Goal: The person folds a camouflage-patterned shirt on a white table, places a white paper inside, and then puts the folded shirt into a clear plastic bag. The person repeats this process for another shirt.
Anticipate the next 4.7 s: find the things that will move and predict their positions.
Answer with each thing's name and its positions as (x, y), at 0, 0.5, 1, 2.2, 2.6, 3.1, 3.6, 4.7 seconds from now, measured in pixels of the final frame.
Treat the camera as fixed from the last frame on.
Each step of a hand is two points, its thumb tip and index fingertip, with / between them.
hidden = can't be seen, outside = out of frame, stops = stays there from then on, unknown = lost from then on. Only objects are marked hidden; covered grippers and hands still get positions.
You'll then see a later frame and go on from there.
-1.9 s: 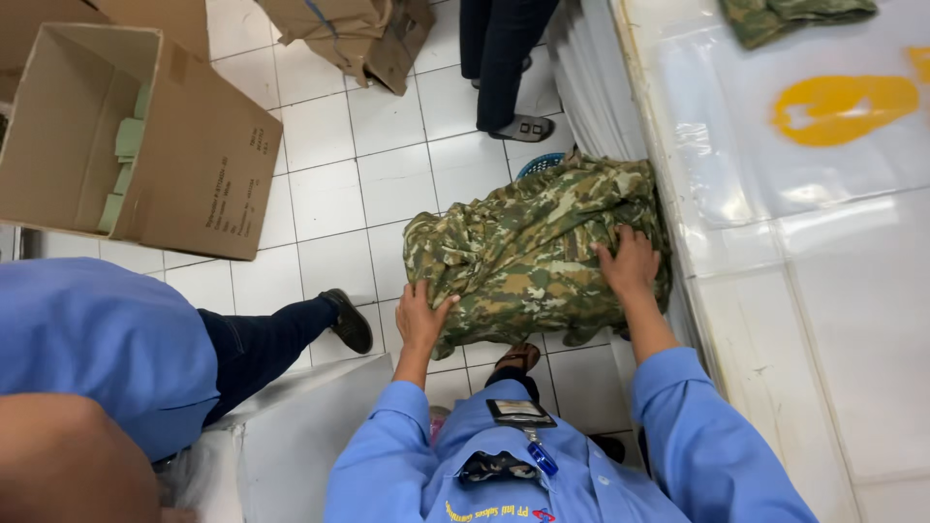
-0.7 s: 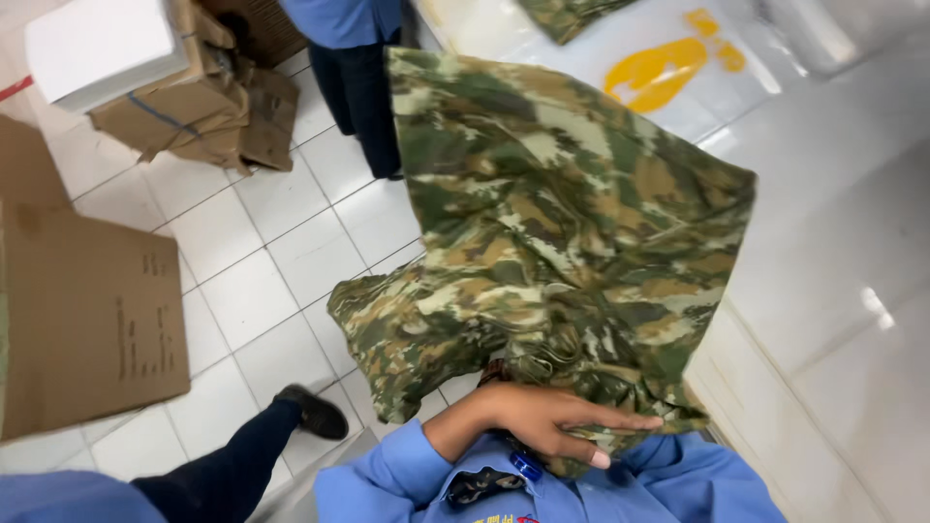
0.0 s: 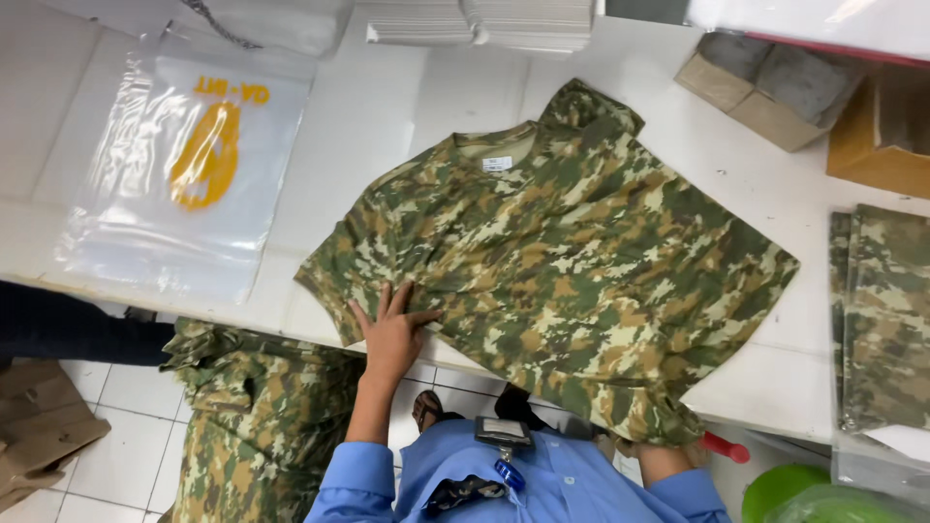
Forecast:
camouflage T-shirt: (552, 261) (569, 268) (517, 283) (920, 302) (750, 279) (729, 270) (611, 237) (558, 252)
left hand: (418, 331)/(441, 322) (418, 335)/(426, 345) (351, 298)/(356, 300) (755, 20)/(699, 49) (597, 134)/(602, 55) (739, 192)/(706, 197) (427, 140)/(437, 134) (456, 425)/(462, 413)
right hand: (591, 452)/(581, 450) (722, 249)/(732, 229) (667, 279)/(670, 269) outside (582, 422)/(576, 434) (678, 354)/(676, 365) (435, 328)/(411, 299) (530, 21)/outside

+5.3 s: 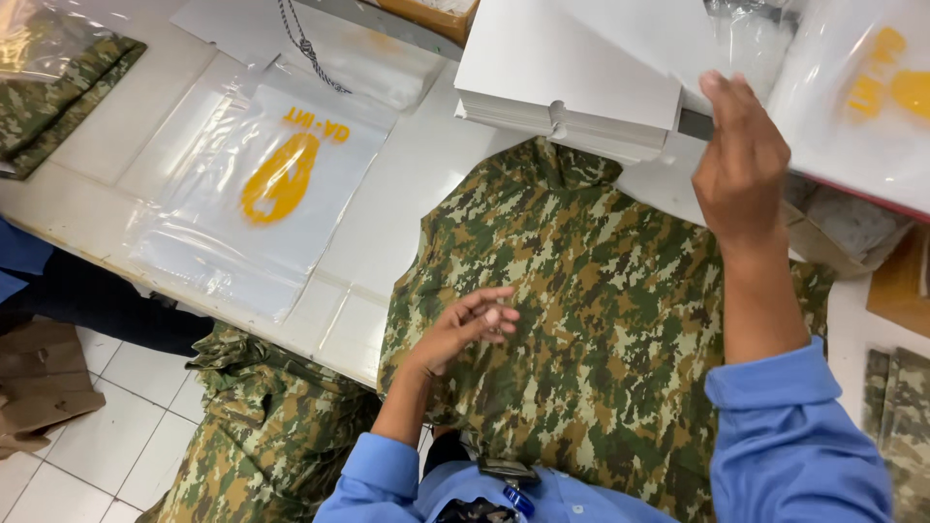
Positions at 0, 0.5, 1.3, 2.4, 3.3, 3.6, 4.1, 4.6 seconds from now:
camouflage T-shirt: (596, 334) (596, 334) (571, 293) (617, 344) (621, 341) (614, 311) (626, 313) (633, 318)
white paper insert sheet: (654, 32) (617, 348) (507, 298) (497, 300) (428, 252) stops
left hand: (498, 325)/(515, 299) (470, 321)/(482, 315) (385, 331)/(381, 327) (383, 334)/(375, 325) (418, 396)/(431, 408) (475, 263)/(503, 276) (416, 310)/(400, 313) (488, 220)/(473, 206)
right hand: (730, 119)/(714, 89) (735, 405)/(755, 389) (567, 312)/(600, 294) (594, 338)/(640, 328) outside (804, 440)/(830, 436) (541, 308)/(582, 275) (767, 282)/(769, 265)

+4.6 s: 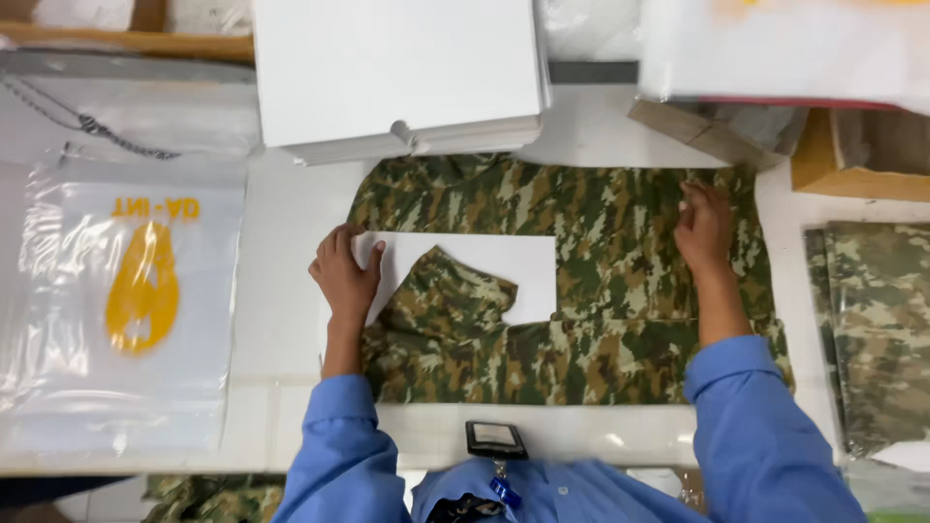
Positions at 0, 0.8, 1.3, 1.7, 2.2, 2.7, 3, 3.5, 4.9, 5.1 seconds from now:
camouflage T-shirt: (574, 283) (557, 323) (556, 330) (568, 341) (554, 342) (556, 336) (554, 332) (549, 328) (524, 323) (515, 332)
small clear plastic clip: hidden hidden hidden hidden hidden hidden hidden hidden (369, 315) (347, 322)
left hand: (383, 251)/(361, 242) (368, 333)/(369, 325) (412, 280)/(392, 295) (349, 378)/(361, 371) (364, 359)/(363, 356) (364, 346)/(361, 347) (363, 330)/(366, 334) (362, 335)/(359, 330) (373, 335)/(356, 321) (365, 340)/(337, 320)
right hand: (689, 206)/(686, 187) (768, 316)/(764, 315) (718, 285)/(741, 261) (518, 276)/(504, 264) (400, 339)/(402, 311) (380, 338)/(379, 332) (380, 347)/(372, 345) (599, 300)/(610, 257) (383, 319)/(369, 314) (352, 321)/(346, 318)

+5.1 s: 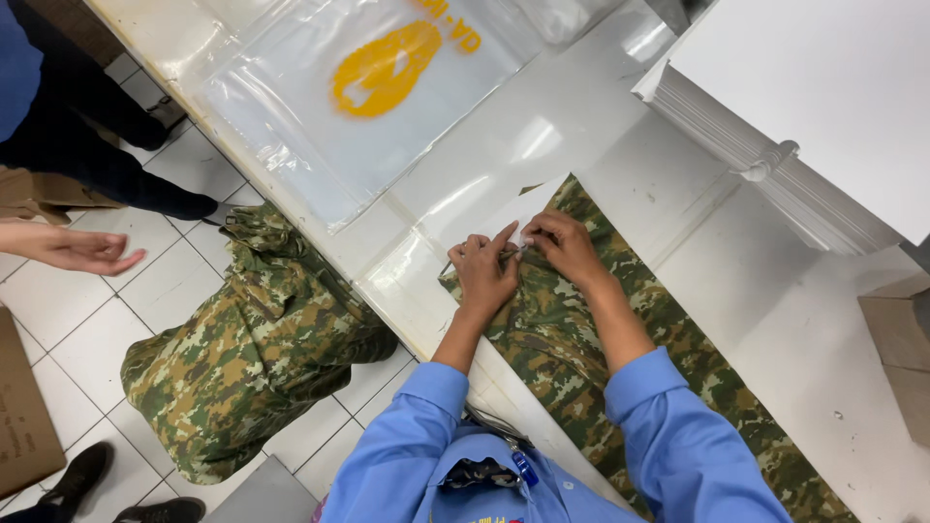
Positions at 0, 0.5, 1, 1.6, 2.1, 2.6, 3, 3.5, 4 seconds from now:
camouflage T-shirt: (625, 370) (620, 370) (631, 389) (620, 381) (635, 368) (571, 305) (576, 330) (570, 324) (643, 295)
white paper insert sheet: (523, 208) (523, 208) (523, 208) (523, 208) (523, 208) (497, 216) (596, 214) (598, 211) (520, 275)
small clear plastic clip: (520, 241) (517, 242) (525, 262) (524, 254) (524, 254) hidden hidden hidden hidden
left hand: (518, 266)/(517, 233) (518, 264)/(514, 235) (522, 271)/(514, 260) (602, 406)/(606, 349) (492, 331)/(493, 304) (454, 286)/(447, 272) (526, 231)/(518, 230) (526, 221)/(516, 211) (512, 360)/(506, 358)
right hand: (526, 244)/(525, 238) (522, 254)/(524, 240) (576, 285)/(534, 269) outside (795, 447)/(854, 379) (619, 275)/(645, 253) (667, 285)/(672, 298) (660, 256)/(688, 253) (548, 278)/(566, 242)

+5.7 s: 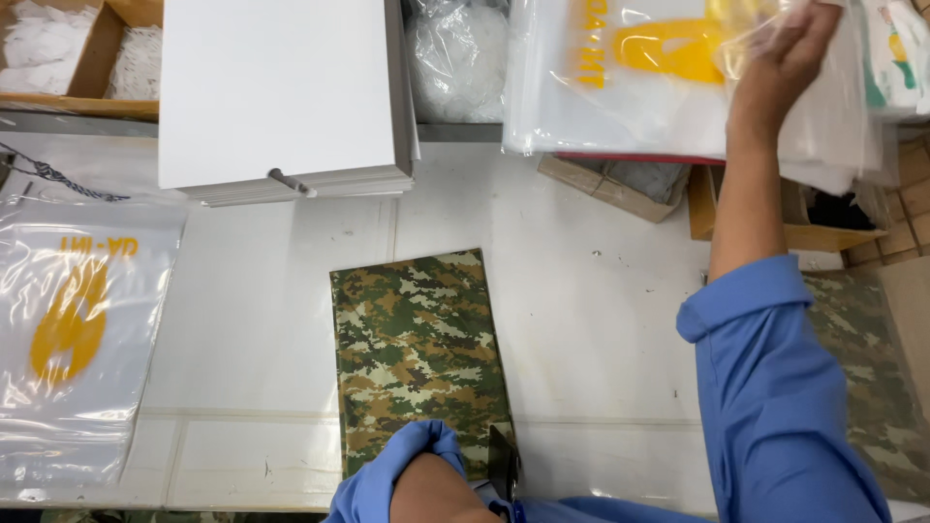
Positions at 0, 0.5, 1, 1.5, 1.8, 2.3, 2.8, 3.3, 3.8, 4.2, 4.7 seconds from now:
clear plastic bag with yellow emblem: (756, 51) (405, 345) (272, 367) (275, 385) (233, 415) (298, 375) (330, 362) (430, 325) (398, 308) (464, 226) (424, 229)
left hand: outside (318, 365)/(313, 336) (309, 364)/(265, 346) (365, 365)/(373, 367) (325, 389)/(341, 388) (403, 376)/(396, 371) (406, 402)/(405, 369) (446, 391)/(450, 368) (363, 385)/(334, 355) (389, 304)/(401, 268) (364, 258)/(329, 226)
right hand: (795, 43)/(810, 22) (329, 427)/(317, 416) (330, 505)/(323, 477) (387, 399)/(385, 381) (343, 399)/(332, 391) (429, 367)/(433, 368) (467, 341)/(453, 336) (541, 421)/(526, 400) (508, 369)/(505, 361) (553, 325)/(544, 300) (497, 267)/(500, 266)

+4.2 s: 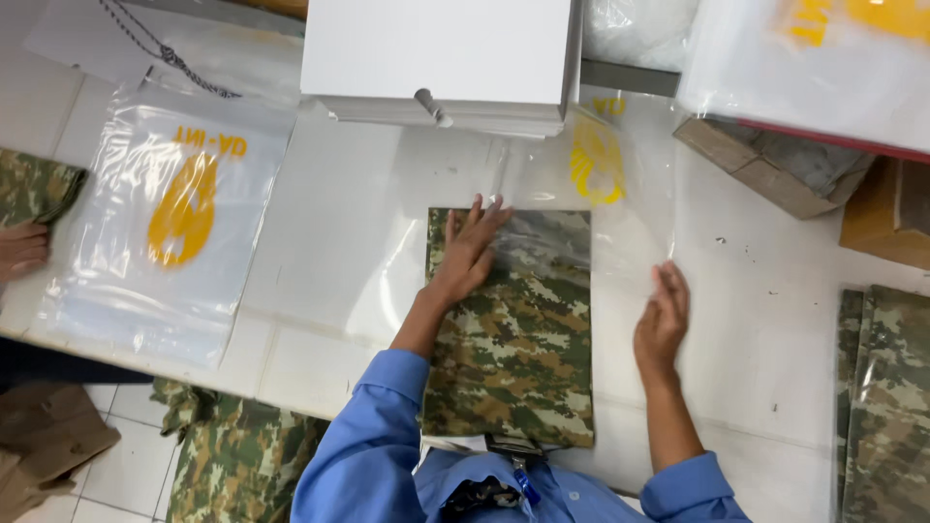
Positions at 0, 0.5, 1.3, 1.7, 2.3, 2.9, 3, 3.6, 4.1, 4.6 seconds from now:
white paper insert sheet: (465, 443) hidden hidden hidden hidden hidden hidden hidden hidden (508, 454)
clear plastic bag with yellow emblem: (589, 182) (528, 176) (536, 177) (523, 174) (523, 176) (521, 179) (515, 175) (514, 193) (504, 234) (494, 318)
left hand: (496, 254)/(512, 216) (458, 197)/(428, 156) (430, 232)/(424, 231) (452, 224)/(451, 227) (436, 237)/(433, 234) (441, 229)/(423, 219) (436, 236)/(424, 211) (445, 239)/(441, 233) (425, 314)/(415, 295) (423, 456)/(418, 454)
right hand: (659, 306)/(656, 277) (600, 231)/(604, 230) (438, 218)/(438, 213) (437, 208)/(436, 214) (469, 262)/(459, 234) (445, 237)/(434, 224) (468, 254)/(459, 236) (580, 242)/(589, 241) (588, 345)/(587, 326) (580, 452)/(586, 431)

